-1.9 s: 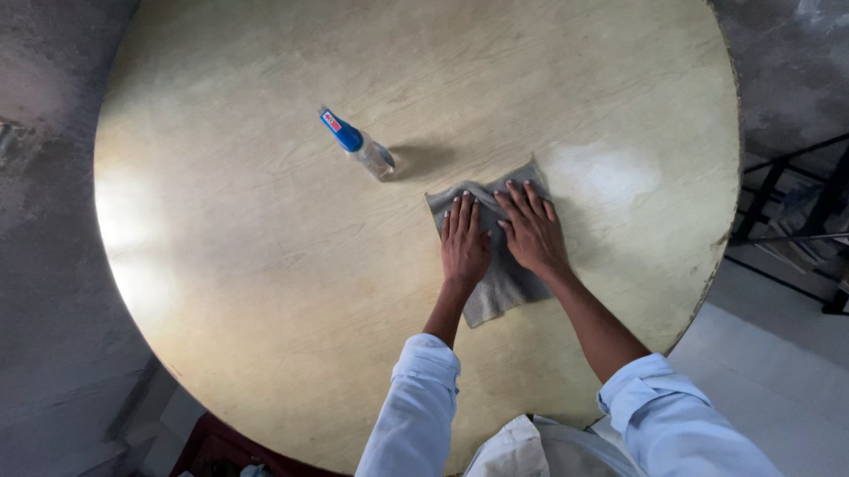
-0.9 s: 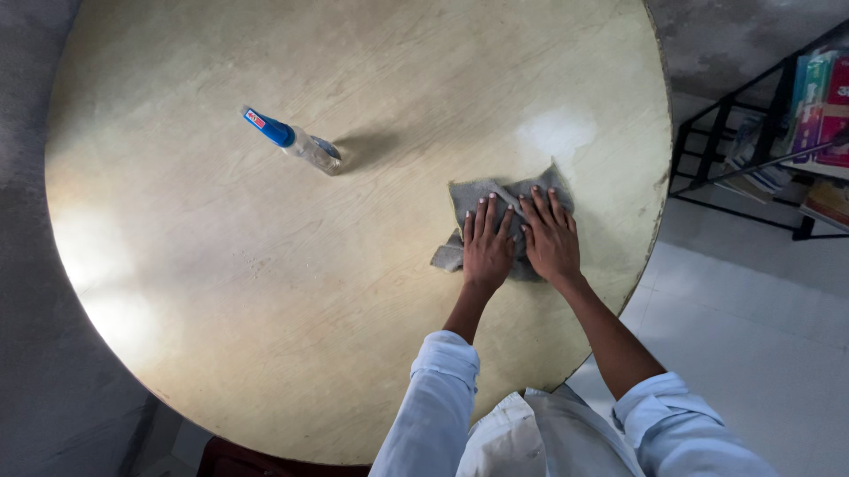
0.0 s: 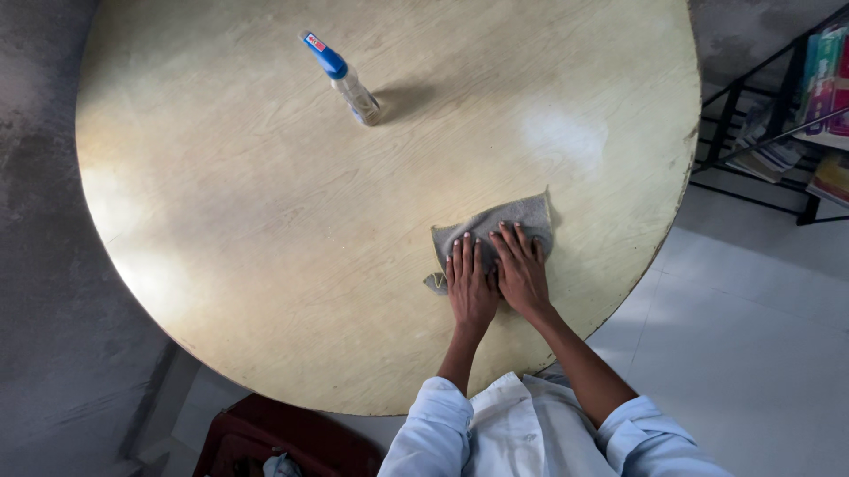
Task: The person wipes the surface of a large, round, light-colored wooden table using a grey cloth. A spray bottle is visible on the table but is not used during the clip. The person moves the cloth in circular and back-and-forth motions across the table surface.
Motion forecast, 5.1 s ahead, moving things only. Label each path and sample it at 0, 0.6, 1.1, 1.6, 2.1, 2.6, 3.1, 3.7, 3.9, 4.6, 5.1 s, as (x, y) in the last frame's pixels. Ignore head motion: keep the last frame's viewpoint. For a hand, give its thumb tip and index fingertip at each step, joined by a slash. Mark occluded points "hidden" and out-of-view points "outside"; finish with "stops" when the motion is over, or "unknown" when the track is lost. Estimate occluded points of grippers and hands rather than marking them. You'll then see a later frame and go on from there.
grey cloth: (494, 246) (455, 231) (465, 187) (505, 162) (545, 175) (554, 220) (509, 230) (490, 146) (509, 140) (537, 233) (474, 211)
left hand: (492, 266)/(476, 241) (438, 227)/(421, 202) (452, 179)/(430, 156) (499, 163)/(477, 139) (542, 183)/(523, 158) (542, 236)/(537, 206) (436, 247)/(411, 227) stops
right hand: (499, 261)/(495, 233) (446, 218)/(438, 193) (455, 170)/(448, 148) (505, 155)/(497, 133) (548, 174)/(544, 150) (551, 230)/(556, 202) (461, 254)/(463, 218) (460, 153)/(454, 128) (483, 144)/(482, 120) (514, 249)/(520, 221) (446, 226)/(439, 197)

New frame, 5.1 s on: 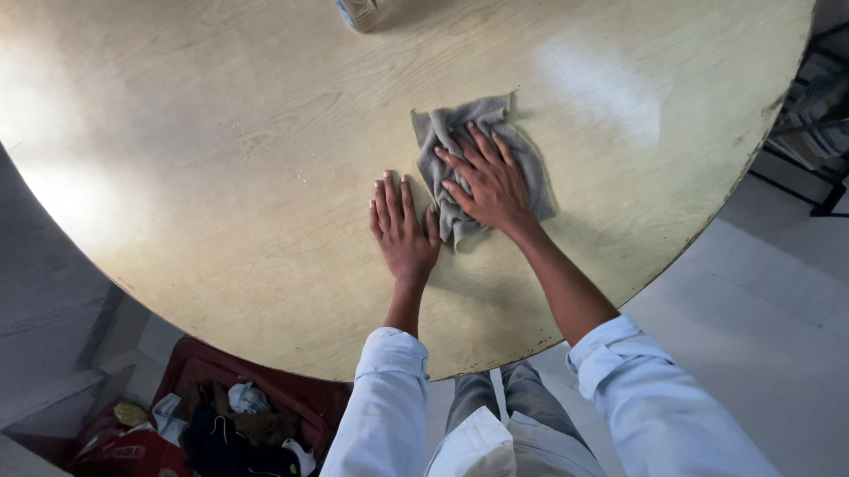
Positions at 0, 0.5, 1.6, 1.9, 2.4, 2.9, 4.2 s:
grey cloth: (482, 168) (534, 111) (464, 180) (412, 102) (410, 94) (497, 211) (380, 141)
left hand: (431, 208)/(402, 178) (428, 208)/(401, 178) (415, 211)/(397, 179) (412, 211)/(390, 180) (411, 209)/(392, 182) (415, 210)/(395, 180) (324, 207)/(300, 178)
right hand: (445, 183)/(441, 145) (508, 120)/(513, 88) (434, 194)/(427, 163) (381, 118)/(372, 86) (395, 119)/(382, 86) (475, 229)/(473, 196) (343, 143)/(345, 104)

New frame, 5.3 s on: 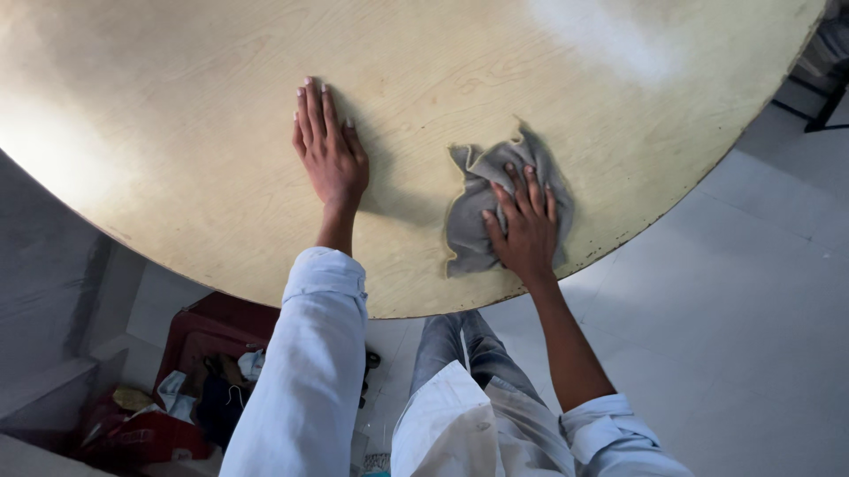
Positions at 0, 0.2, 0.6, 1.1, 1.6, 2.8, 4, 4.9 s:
grey cloth: (507, 204) (520, 181) (490, 77) (410, 19) (405, 76) (472, 67) (378, 201) (332, 34)
left hand: (345, 124)/(323, 87) (344, 123)/(320, 86) (346, 125)/(321, 88) (347, 122)/(321, 87) (344, 127)/(322, 86) (342, 125)/(320, 86) (302, 108)/(288, 63) (252, 97)/(240, 56)
right hand: (487, 212)/(495, 182) (496, 181)/(505, 151) (459, 79)/(463, 37) (370, 8)/outside (379, 93)/(370, 48) (449, 67)/(454, 24) (343, 208)/(357, 177) (289, 19)/outside

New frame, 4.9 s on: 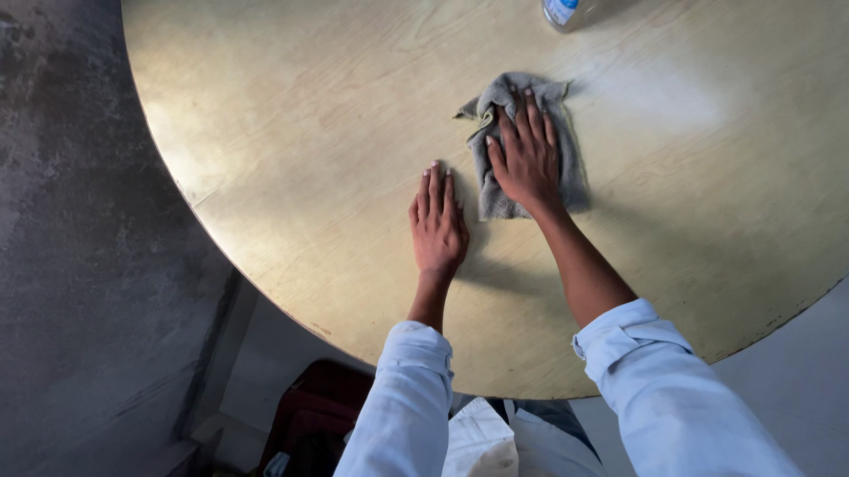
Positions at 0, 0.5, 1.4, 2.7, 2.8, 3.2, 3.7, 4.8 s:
grey cloth: (527, 147) (528, 242) (649, 188) (494, 216) (491, 236) (473, 268) (492, 205) (555, 219)
left hand: (456, 204)/(447, 172) (452, 205)/(447, 170) (452, 207)/(444, 173) (450, 228)/(446, 182) (444, 229)/(445, 185) (432, 224)/(441, 189) (426, 213)/(434, 182) (455, 218)/(434, 181)
right hand: (490, 139)/(502, 104) (503, 255)/(506, 223) (630, 172)/(654, 146) (467, 225)/(473, 189) (462, 242)/(471, 214) (443, 267)/(460, 238) (461, 190)/(476, 156) (532, 210)/(543, 184)

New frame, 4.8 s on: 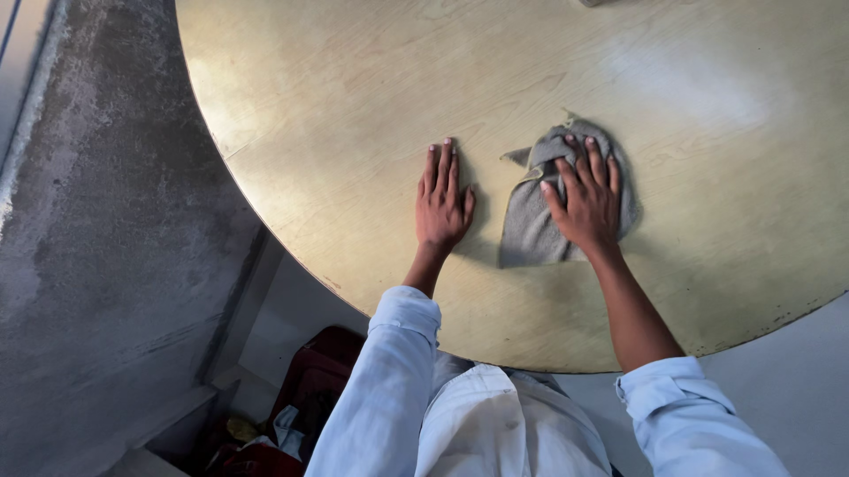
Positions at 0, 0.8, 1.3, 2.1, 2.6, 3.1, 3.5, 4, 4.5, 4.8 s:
grey cloth: (568, 195) (532, 205) (543, 166) (579, 162) (546, 210) (629, 169) (564, 213) (634, 194) (623, 217) (615, 208)
right hand: (546, 184)/(560, 159) (505, 220)/(506, 191) (519, 155)/(531, 124) (559, 146)/(577, 118) (521, 227)/(524, 199) (607, 152)/(631, 125) (534, 227)/(540, 197) (603, 181)/(631, 156) (609, 206)/(637, 181) (578, 204)/(608, 176)

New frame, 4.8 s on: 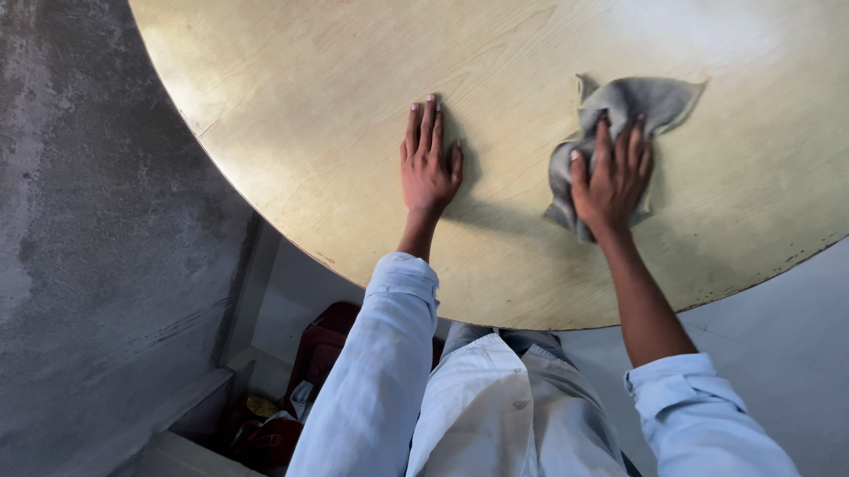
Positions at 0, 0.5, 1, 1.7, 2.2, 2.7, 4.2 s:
grey cloth: (614, 154) (619, 151) (558, 166) (587, 150) (618, 173) (546, 188) (550, 77)
right hand: (575, 153)/(605, 120) (603, 145)/(632, 116) (529, 180)/(541, 141) (550, 154)/(572, 117) (601, 165)/(628, 137) (524, 200)/(531, 172) (526, 69)/(536, 33)

